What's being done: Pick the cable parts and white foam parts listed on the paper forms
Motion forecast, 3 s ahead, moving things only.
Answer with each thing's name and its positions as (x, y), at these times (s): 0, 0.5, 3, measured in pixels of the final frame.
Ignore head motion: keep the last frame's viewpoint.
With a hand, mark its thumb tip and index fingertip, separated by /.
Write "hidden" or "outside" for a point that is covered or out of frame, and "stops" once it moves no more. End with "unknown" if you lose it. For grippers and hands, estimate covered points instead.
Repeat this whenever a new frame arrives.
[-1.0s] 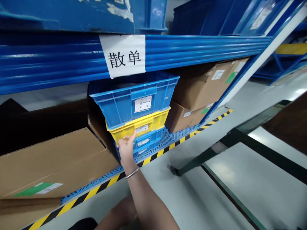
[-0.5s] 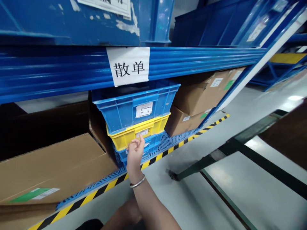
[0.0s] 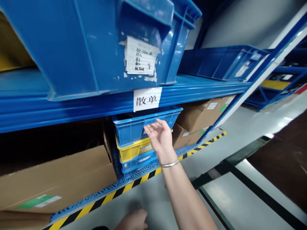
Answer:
blue bin with black cables and paper form: (143, 126) (142, 124) (150, 162)
left hand: (146, 229)/(150, 221) (128, 171)/(127, 159) (101, 138)/(100, 134)
right hand: (158, 120)/(159, 123) (155, 114)/(159, 116) (188, 181)/(193, 192)

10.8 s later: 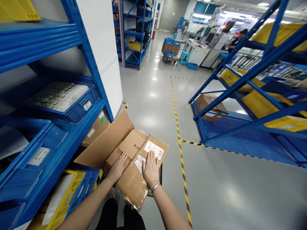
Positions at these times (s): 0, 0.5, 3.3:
blue bin with white foam tray of round parts: (62, 101) (62, 101) (72, 104)
left hand: (122, 166)/(128, 157) (121, 162)/(120, 152) unknown
right hand: (143, 161)/(149, 152) (143, 161)/(148, 152) (96, 109)/(98, 109)

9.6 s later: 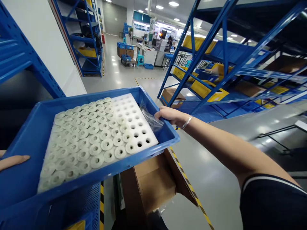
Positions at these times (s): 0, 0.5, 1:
blue bin with white foam tray of round parts: (91, 142) (164, 162) (145, 162)
right hand: (157, 120)/(157, 119) (211, 144)/(204, 138) (185, 153)/(180, 148)

